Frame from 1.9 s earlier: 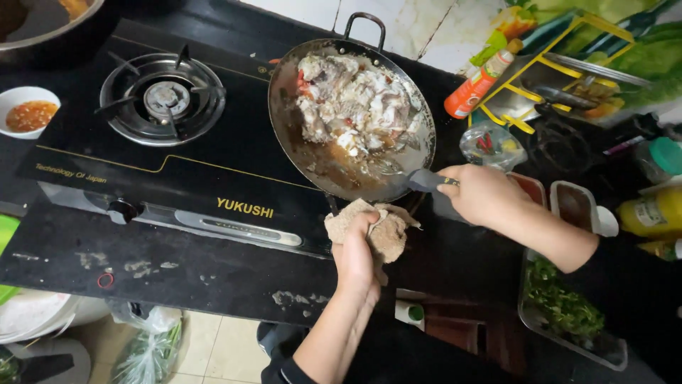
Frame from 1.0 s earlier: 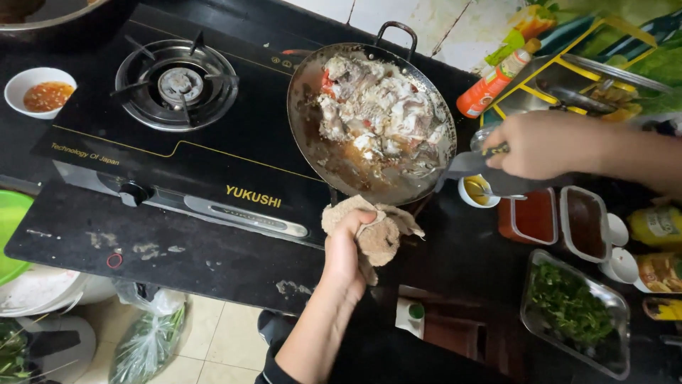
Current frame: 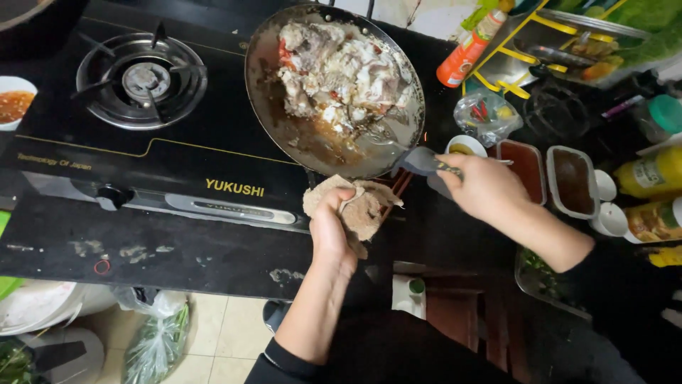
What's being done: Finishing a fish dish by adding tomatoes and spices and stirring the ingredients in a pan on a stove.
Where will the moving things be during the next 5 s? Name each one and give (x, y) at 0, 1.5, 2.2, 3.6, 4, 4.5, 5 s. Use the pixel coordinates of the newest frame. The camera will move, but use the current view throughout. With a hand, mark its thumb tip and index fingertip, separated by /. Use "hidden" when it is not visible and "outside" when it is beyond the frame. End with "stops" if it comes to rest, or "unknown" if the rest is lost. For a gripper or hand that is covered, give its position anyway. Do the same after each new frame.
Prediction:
metal spatula with grey handle guard: (417, 159) (442, 161) (411, 166) (395, 160) (413, 147) (381, 151) (382, 140)
beige cloth: (354, 207) (382, 212) (372, 213) (378, 208) (379, 204) (381, 204) (385, 207)
two-handled metal wok: (335, 92) (373, 106) (354, 104) (344, 99) (342, 96) (338, 92) (332, 95)
fish and tomato pieces: (342, 75) (376, 85) (360, 85) (345, 81) (345, 76) (333, 72) (329, 75)
left hand: (351, 191)/(344, 204) (378, 201)/(393, 202) (373, 199)/(387, 194) (381, 187)/(384, 194) (380, 187)/(375, 192) (383, 185)/(372, 194) (390, 184)/(379, 191)
right hand: (444, 174)/(439, 163) (476, 163)/(465, 161) (430, 176)/(440, 182) (419, 168)/(419, 161) (425, 157)/(436, 148) (405, 160)/(407, 154) (395, 151)/(406, 142)

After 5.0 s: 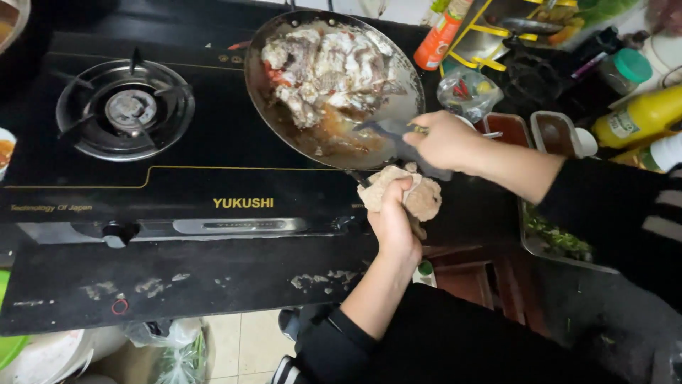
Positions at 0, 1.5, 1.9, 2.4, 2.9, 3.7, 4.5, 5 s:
metal spatula with grey handle guard: (390, 128) (399, 129) (387, 128) (411, 102) (419, 132) (399, 111) (450, 116) (440, 30)
beige cloth: (404, 193) (406, 191) (407, 191) (403, 192) (402, 193) (398, 197) (380, 205) (384, 197)
two-handled metal wok: (335, 91) (339, 85) (332, 86) (331, 87) (333, 87) (331, 90) (350, 93) (361, 86)
fish and tomato pieces: (328, 71) (334, 64) (327, 66) (325, 68) (329, 69) (325, 67) (352, 71) (363, 67)
left hand: (408, 170)/(394, 179) (412, 175)/(393, 181) (414, 179)/(401, 188) (406, 174)/(396, 179) (405, 183)/(400, 174) (405, 192)/(391, 185) (381, 197)/(381, 192) (385, 187)/(361, 185)
right hand: (406, 137)/(412, 126) (420, 134)/(421, 135) (411, 139)/(408, 138) (430, 106)/(438, 96) (449, 137)/(441, 128) (422, 123)/(418, 119) (493, 131)/(470, 99) (480, 56)/(467, 18)

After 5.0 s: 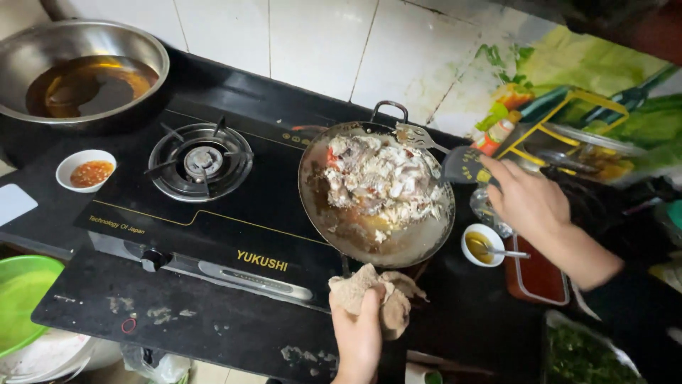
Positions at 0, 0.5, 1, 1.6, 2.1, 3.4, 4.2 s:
metal spatula with grey handle guard: (459, 161) (432, 165) (434, 187) (427, 195) (406, 193) (450, 172) (449, 175)
fish and tomato pieces: (382, 179) (383, 181) (379, 198) (381, 193) (379, 195) (386, 192) (389, 195)
left hand: (376, 288)/(358, 278) (377, 282)/(356, 272) (379, 276)/(360, 269) (372, 273)/(354, 267) (373, 276)/(356, 269) stops
right hand: (492, 190)/(484, 157) (463, 170)/(448, 155) (468, 189)/(449, 174) (470, 209)/(454, 186) (443, 211)/(427, 185) (482, 194)/(474, 172) (480, 189)/(469, 170)

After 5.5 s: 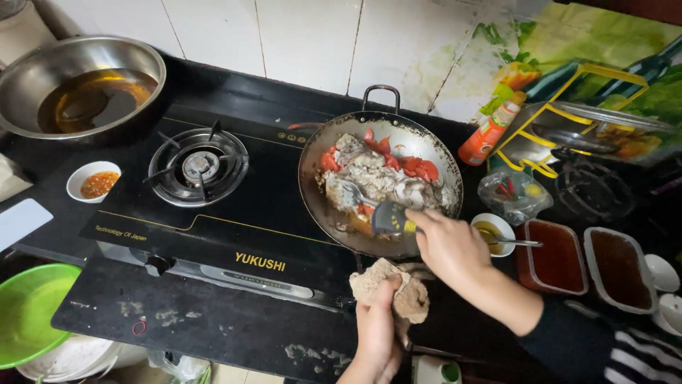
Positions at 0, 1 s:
metal spatula with grey handle guard: (387, 217) (445, 269)
right hand: (419, 233)/(406, 212) (469, 313)/(472, 285)

